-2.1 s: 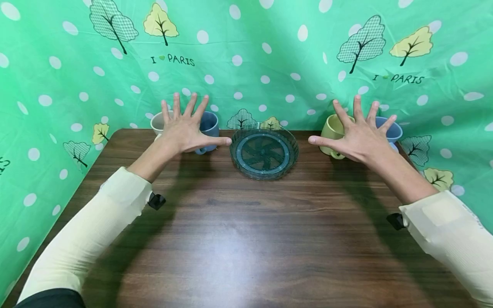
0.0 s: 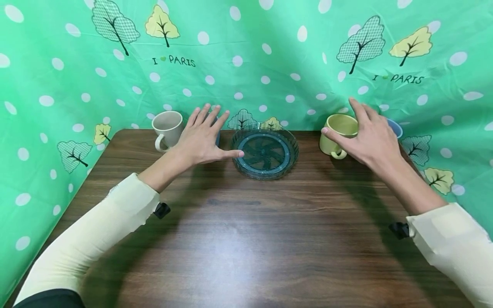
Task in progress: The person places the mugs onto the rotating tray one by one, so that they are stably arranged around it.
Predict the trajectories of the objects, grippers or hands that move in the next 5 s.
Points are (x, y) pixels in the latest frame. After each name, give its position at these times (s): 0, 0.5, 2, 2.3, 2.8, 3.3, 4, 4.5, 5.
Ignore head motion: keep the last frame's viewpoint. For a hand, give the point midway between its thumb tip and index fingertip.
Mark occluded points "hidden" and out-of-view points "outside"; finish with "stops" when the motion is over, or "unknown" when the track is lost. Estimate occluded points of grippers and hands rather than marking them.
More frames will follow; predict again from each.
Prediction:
right hand: (349, 111) (351, 115) (359, 129) (359, 134) (358, 141) (349, 145) (345, 147) (346, 147) (344, 151)

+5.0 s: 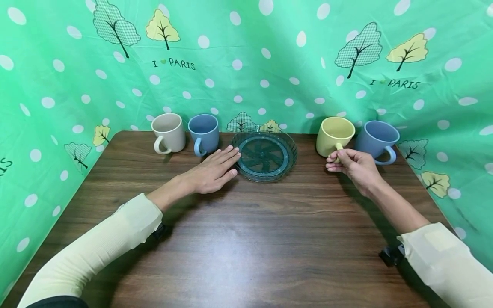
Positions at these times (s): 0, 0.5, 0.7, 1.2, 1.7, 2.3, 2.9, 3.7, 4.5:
yellow mug: (335, 138) (326, 137) (323, 136) (319, 133) (312, 131) (302, 133) (292, 135) (280, 141) (271, 148)
right hand: (342, 154) (335, 154) (332, 154) (330, 152) (325, 150) (315, 153) (308, 156) (297, 160) (291, 166)

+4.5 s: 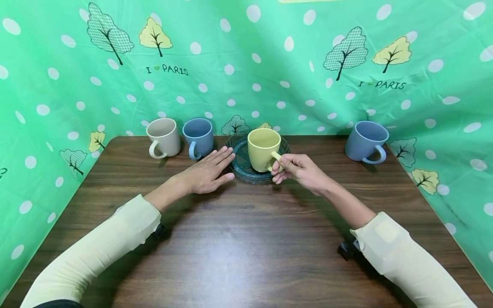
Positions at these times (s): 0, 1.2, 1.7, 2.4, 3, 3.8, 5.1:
yellow mug: (263, 150) (262, 151) (259, 153) (253, 156) stops
right hand: (284, 167) (278, 170) (281, 168) (280, 168) (286, 164) (318, 152) (363, 149)

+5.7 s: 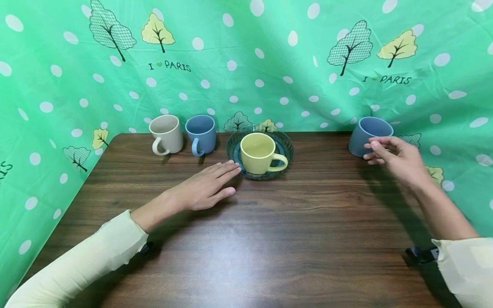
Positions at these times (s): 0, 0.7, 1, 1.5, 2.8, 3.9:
right hand: (378, 143) (396, 140) (402, 142) (395, 147) (380, 149) (382, 155)

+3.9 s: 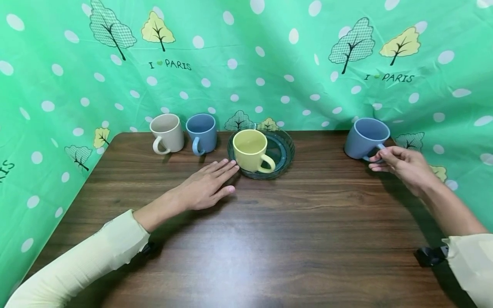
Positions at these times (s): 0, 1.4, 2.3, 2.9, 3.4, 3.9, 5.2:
yellow mug: (250, 151) hidden hidden hidden (242, 145) (242, 144) hidden
blue mug: (366, 139) (339, 139) (326, 135) (317, 132) (307, 131) (296, 134) (279, 144)
right hand: (384, 154) (361, 156) (348, 154) (340, 150) (329, 148) (320, 149) (309, 153)

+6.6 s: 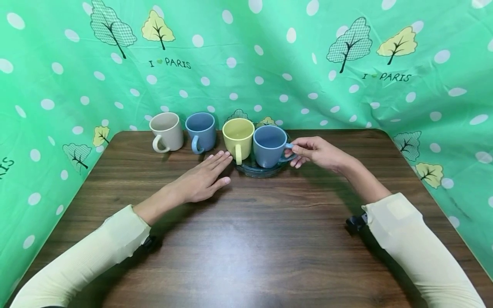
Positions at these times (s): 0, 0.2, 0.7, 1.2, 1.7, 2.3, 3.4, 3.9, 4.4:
blue mug: (270, 146) (270, 146) (267, 150) (264, 152) stops
right hand: (297, 151) (299, 150) (296, 145) (292, 144) (293, 143) (306, 139) (302, 144) (301, 145) (301, 148)

